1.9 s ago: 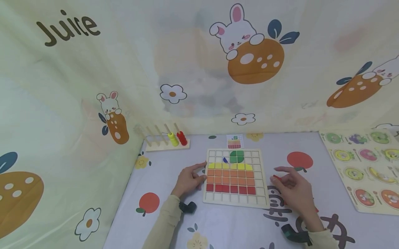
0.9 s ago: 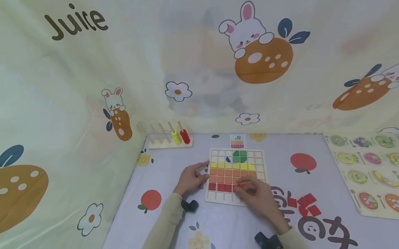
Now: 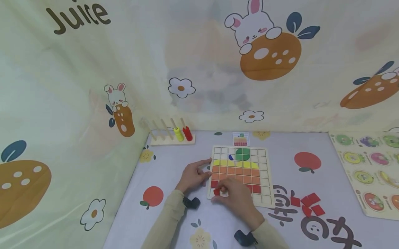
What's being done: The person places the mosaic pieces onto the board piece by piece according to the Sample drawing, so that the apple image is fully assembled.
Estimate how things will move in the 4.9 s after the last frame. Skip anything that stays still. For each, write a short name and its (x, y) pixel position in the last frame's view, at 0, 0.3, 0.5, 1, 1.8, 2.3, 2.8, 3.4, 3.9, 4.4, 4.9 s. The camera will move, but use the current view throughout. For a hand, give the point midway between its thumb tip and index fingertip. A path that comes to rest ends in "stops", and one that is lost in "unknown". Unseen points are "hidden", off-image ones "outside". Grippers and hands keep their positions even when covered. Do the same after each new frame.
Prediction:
red square mosaic tile: (295, 202) (295, 202) (295, 202) (295, 202) (295, 202) (295, 201) (301, 196) (278, 187) (249, 190) (232, 192) (233, 193)
right hand: (220, 192) (219, 192) (221, 191) (222, 191) (295, 193) (294, 197) (297, 191) (280, 186) (254, 188) (237, 191) (236, 191)

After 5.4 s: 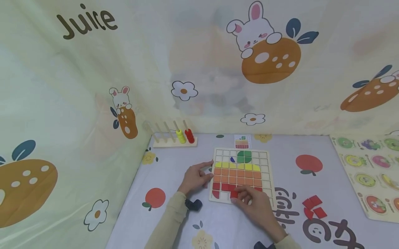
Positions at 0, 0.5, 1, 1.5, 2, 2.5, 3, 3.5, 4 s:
red square mosaic tile: (234, 195) (225, 195) stops
red square mosaic tile: (315, 201) (315, 201) (315, 201) (315, 201) (315, 201) (311, 202) (310, 205) stops
red square mosaic tile: (309, 204) (309, 204) (309, 204) (309, 204) (309, 203) (298, 203) (295, 201) stops
right hand: (238, 193) (229, 192) (230, 193) (232, 193) (303, 192) (311, 200) (307, 199) stops

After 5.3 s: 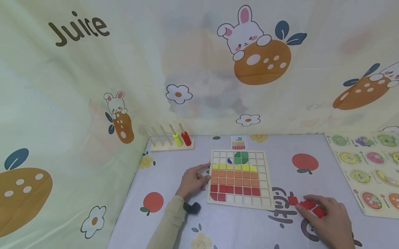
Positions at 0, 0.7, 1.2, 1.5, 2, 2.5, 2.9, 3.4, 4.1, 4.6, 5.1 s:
right hand: (305, 199) (305, 199) (305, 199) (304, 199) (306, 199) (302, 200) (296, 197) (304, 201) (307, 201) (308, 201) (313, 196)

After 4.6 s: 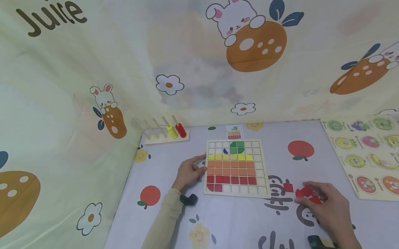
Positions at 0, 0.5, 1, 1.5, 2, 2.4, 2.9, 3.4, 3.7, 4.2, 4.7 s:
red square mosaic tile: (307, 192) (308, 189) (315, 185) (315, 185) (311, 183) (265, 179) (234, 189) (227, 188) stops
right hand: (304, 188) (308, 184) (318, 180) (320, 180) (315, 179) (269, 177) (238, 187) (231, 186) (232, 186) (232, 185) (289, 180)

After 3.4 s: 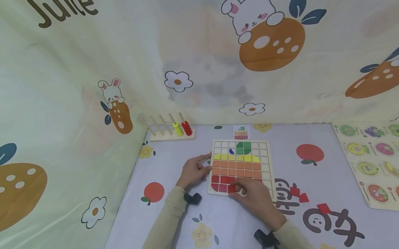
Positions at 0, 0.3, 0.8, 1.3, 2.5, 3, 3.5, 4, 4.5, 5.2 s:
red square mosaic tile: (324, 209) (324, 209) (324, 209) hidden (321, 202) (289, 187) (257, 189) (250, 192) (246, 190) (241, 190)
right hand: (236, 187) (237, 187) (237, 187) (296, 184) (321, 196) (292, 184) (262, 188) (256, 189) (251, 188) (249, 187)

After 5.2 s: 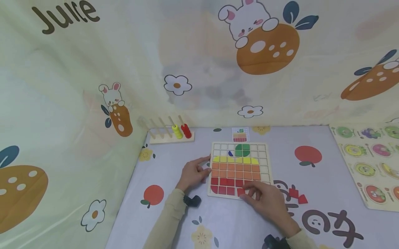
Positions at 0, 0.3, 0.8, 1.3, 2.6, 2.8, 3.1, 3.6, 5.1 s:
red square mosaic tile: (294, 193) (294, 193) (294, 193) (294, 193) (294, 193) (293, 194) (293, 193) (297, 191) (302, 187)
right hand: (248, 189) (248, 189) (246, 190) (247, 188) (293, 190) (293, 193) (295, 191) (304, 184) (304, 183)

